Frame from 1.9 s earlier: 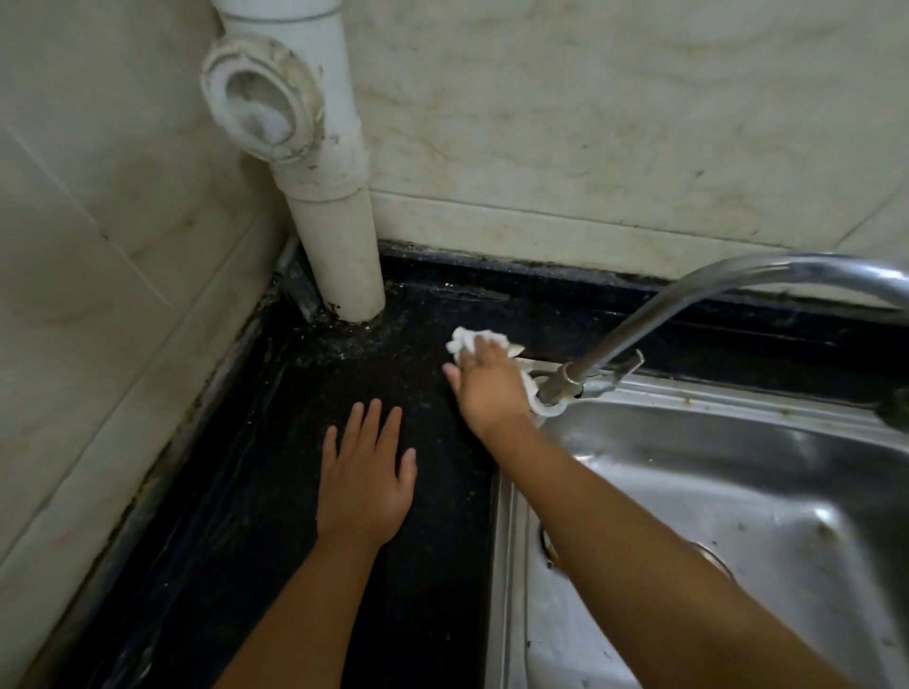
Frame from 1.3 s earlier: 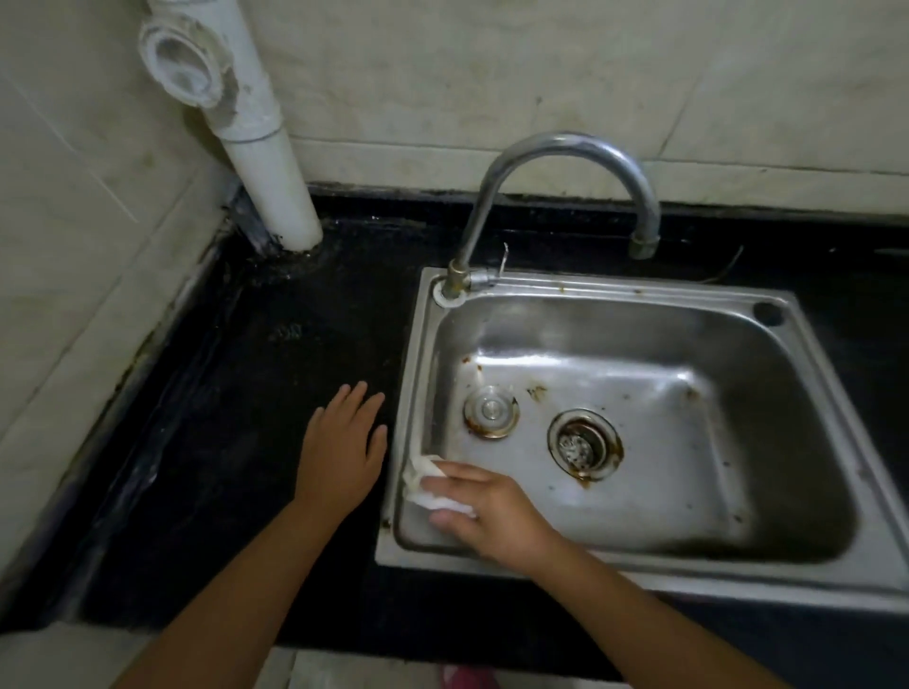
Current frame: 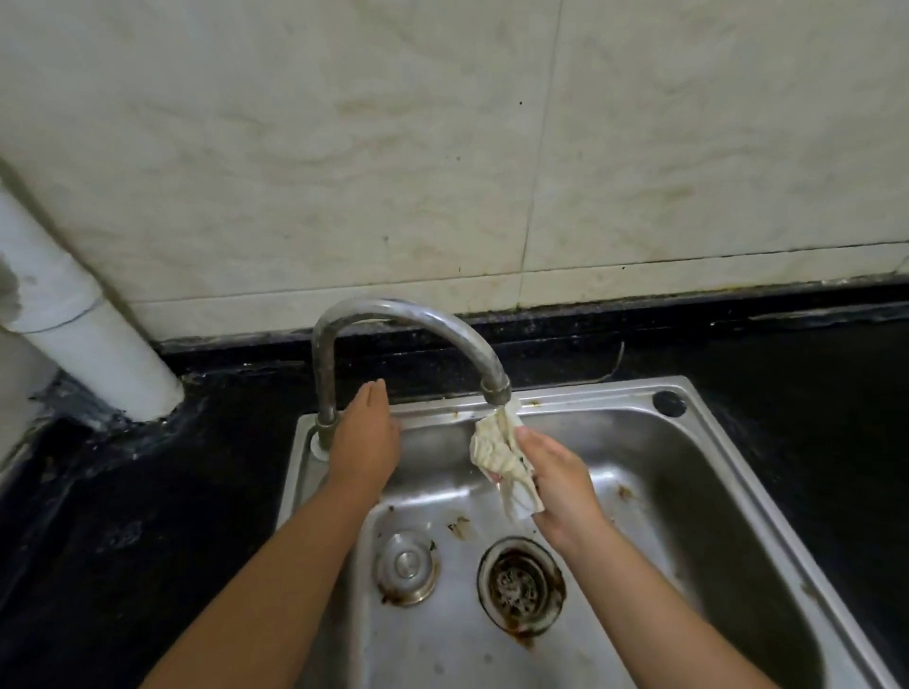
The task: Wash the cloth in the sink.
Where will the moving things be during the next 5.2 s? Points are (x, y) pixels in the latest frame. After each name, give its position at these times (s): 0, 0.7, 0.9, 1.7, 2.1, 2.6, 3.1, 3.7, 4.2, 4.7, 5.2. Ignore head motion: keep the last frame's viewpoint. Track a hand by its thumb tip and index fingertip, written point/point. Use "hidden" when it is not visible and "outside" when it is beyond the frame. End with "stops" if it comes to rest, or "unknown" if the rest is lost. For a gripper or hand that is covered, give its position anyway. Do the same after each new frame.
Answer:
white cleaning cloth: (503, 457) (498, 475) (499, 502) (504, 461) (507, 453) (504, 471) (486, 480) (510, 475) (502, 475) (507, 476) (505, 464)
left hand: (387, 409)/(372, 368) (388, 426)/(385, 389) (454, 457)/(451, 438) (468, 464)/(478, 417) (476, 436)/(477, 430) (488, 474)/(488, 465) (466, 455)/(452, 422) (484, 439)/(503, 444) (479, 445)/(477, 434) (502, 437)/(519, 449) (476, 435)/(489, 438)
right hand: (512, 434)/(496, 433) (507, 443)/(488, 441) (516, 453)/(480, 468) (532, 452)/(522, 448) (530, 415)/(515, 430) (533, 460)/(532, 460) (512, 476)/(494, 459) (517, 446)/(505, 446) (522, 443)/(511, 447) (513, 437)/(503, 447) (496, 446)/(502, 470)

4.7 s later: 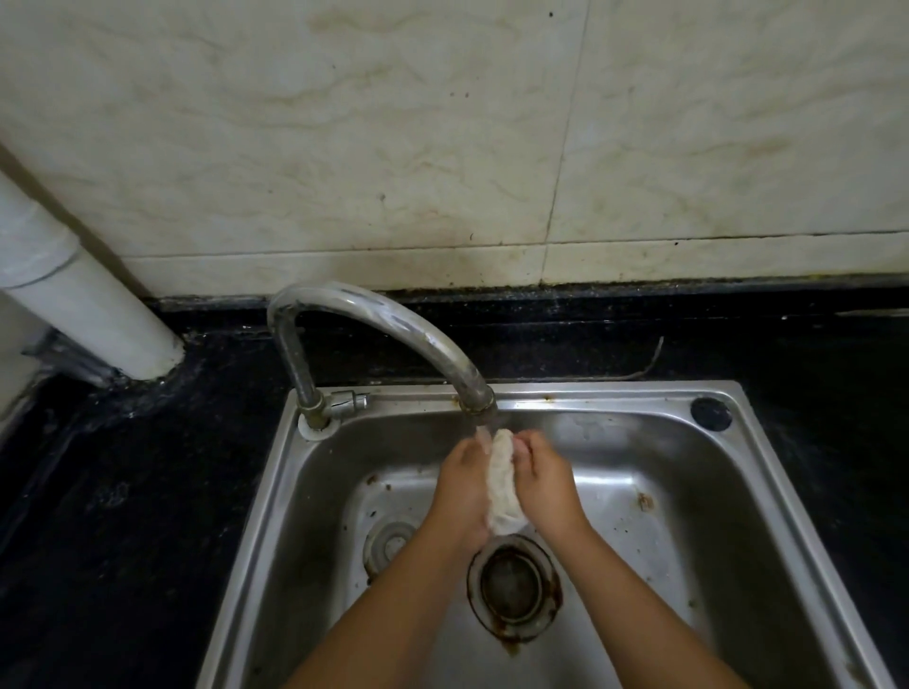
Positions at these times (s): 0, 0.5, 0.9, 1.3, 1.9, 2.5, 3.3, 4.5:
white cleaning cloth: (501, 482) (499, 469) (492, 472) (514, 489) (491, 487) (491, 485) (482, 497) (459, 500)
left hand: (500, 438)/(516, 456) (473, 429)/(487, 435) (470, 427)/(488, 434) (491, 440)/(513, 455) (465, 463)/(452, 428) (471, 442)/(461, 424) (469, 443)/(460, 439) (433, 451)/(450, 450)
right hand: (515, 436)/(504, 445) (486, 452)/(493, 479) (509, 433)/(500, 465) (513, 415)/(510, 434) (505, 470)/(496, 445) (511, 449)/(512, 456) (483, 442)/(479, 465) (479, 444)/(470, 444)

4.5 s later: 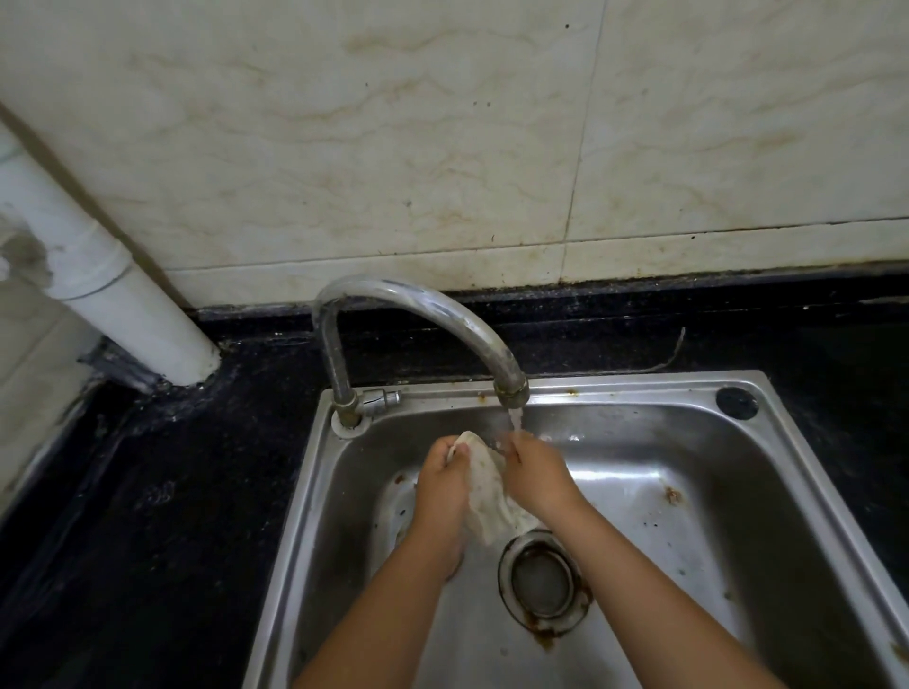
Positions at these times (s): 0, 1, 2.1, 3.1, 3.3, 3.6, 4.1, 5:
white cleaning cloth: (490, 492) (532, 484) (517, 483) (533, 489) (515, 467) (527, 491) (534, 478) (515, 455)
left hand: (463, 444)/(480, 442) (501, 428)/(523, 439) (475, 425)/(498, 441) (499, 424)/(519, 435) (485, 412)/(510, 426) (497, 431)/(522, 447) (516, 431)/(537, 436) (494, 433)/(476, 403)
right hand: (507, 437)/(497, 439) (547, 433)/(541, 440) (560, 436)/(546, 435) (539, 430)/(539, 447) (516, 456)/(513, 474) (534, 440)/(538, 458) (536, 442)/(531, 452) (528, 456)/(524, 424)

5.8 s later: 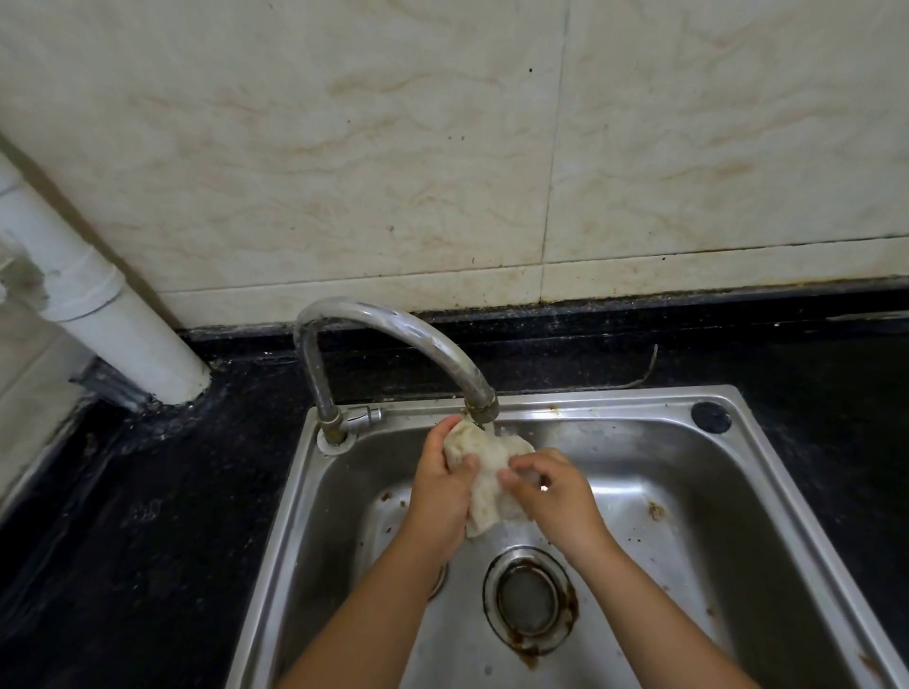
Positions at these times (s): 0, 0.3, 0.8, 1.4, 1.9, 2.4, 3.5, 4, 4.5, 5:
white cleaning cloth: (487, 472) (488, 475) (487, 488) (489, 478) (483, 484) (481, 477) (461, 485) (503, 466) (500, 482) (496, 490)
left hand: (474, 453)/(472, 418) (464, 456)/(459, 410) (478, 467)/(466, 446) (489, 468)/(483, 447) (471, 466)/(467, 439) (480, 460)/(474, 440) (453, 460)/(446, 433) (475, 438)/(481, 426) (474, 439)/(499, 447) (476, 433)/(485, 435)
right hand: (495, 471)/(495, 469) (515, 456)/(507, 456) (516, 461)/(506, 471) (503, 485)/(496, 480) (510, 476)/(513, 481) (495, 478)/(489, 472) (482, 447)/(467, 459) (510, 465)/(508, 461) (505, 467)/(501, 493) (504, 458)/(499, 486)

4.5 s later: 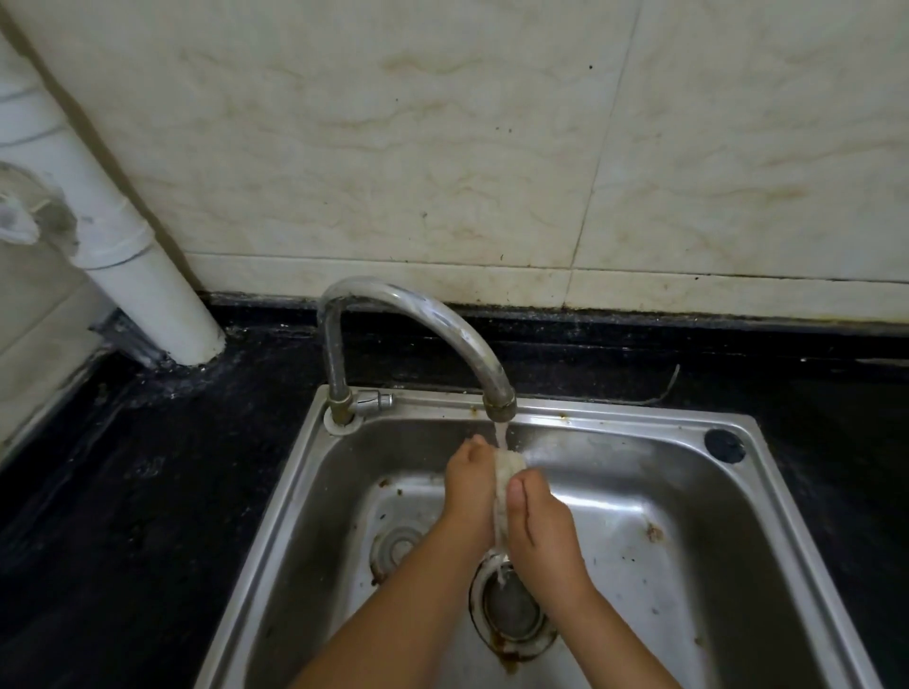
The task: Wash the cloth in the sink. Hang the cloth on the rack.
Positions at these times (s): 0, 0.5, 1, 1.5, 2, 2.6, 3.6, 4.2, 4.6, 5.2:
white cleaning cloth: (504, 483) (501, 491) (494, 496) (505, 468) (505, 465) (628, 617) (806, 603) (708, 535) (722, 569) (677, 446)
metal faucet handle: (384, 401) (384, 401) (384, 401) (388, 398) (388, 378) (387, 407) stops
left hand: (482, 437)/(506, 448) (486, 431)/(495, 434) (469, 458)/(465, 431) (389, 398)/(386, 391) (400, 371)/(376, 347) (615, 647)/(629, 558) (824, 668)/(835, 607) (633, 574)/(687, 501) (693, 546)/(662, 548) (652, 496)/(621, 432)
right hand: (512, 469)/(506, 495) (512, 460)/(505, 488) (511, 464)/(535, 487) (517, 455)/(526, 449) (516, 443)/(517, 421) (656, 583)/(656, 588) (876, 669)/(830, 537) (733, 554)/(708, 554) (767, 645)/(795, 638) (685, 467)/(703, 373)

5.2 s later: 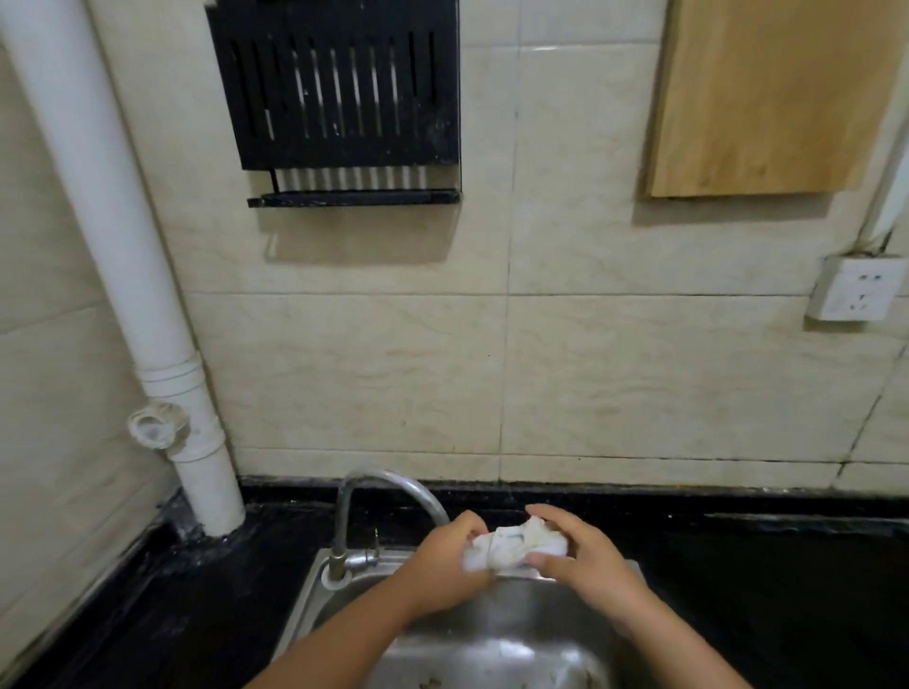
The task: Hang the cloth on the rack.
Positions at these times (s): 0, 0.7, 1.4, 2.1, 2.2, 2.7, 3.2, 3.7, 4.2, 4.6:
white cleaning cloth: (514, 546) (481, 491) (485, 525) (472, 569) (470, 581) (447, 522) (468, 518) (523, 561) (534, 559) (484, 516)
left hand: (503, 570)/(493, 543) (471, 476)/(469, 481) (466, 488)/(472, 494) (472, 538)/(463, 540) (457, 546)/(452, 549) (439, 487)/(441, 498) (434, 492)/(442, 474) (499, 536)/(492, 519) (520, 567)/(518, 520) (459, 485)/(463, 502)
right hand: (519, 556)/(519, 509) (498, 479)/(491, 453) (492, 494)/(500, 495) (492, 530)/(491, 535) (493, 538)/(482, 548) (452, 511)/(452, 527) (531, 492)/(535, 502) (530, 485)/(535, 499) (551, 494)/(559, 500) (502, 527)/(496, 502)

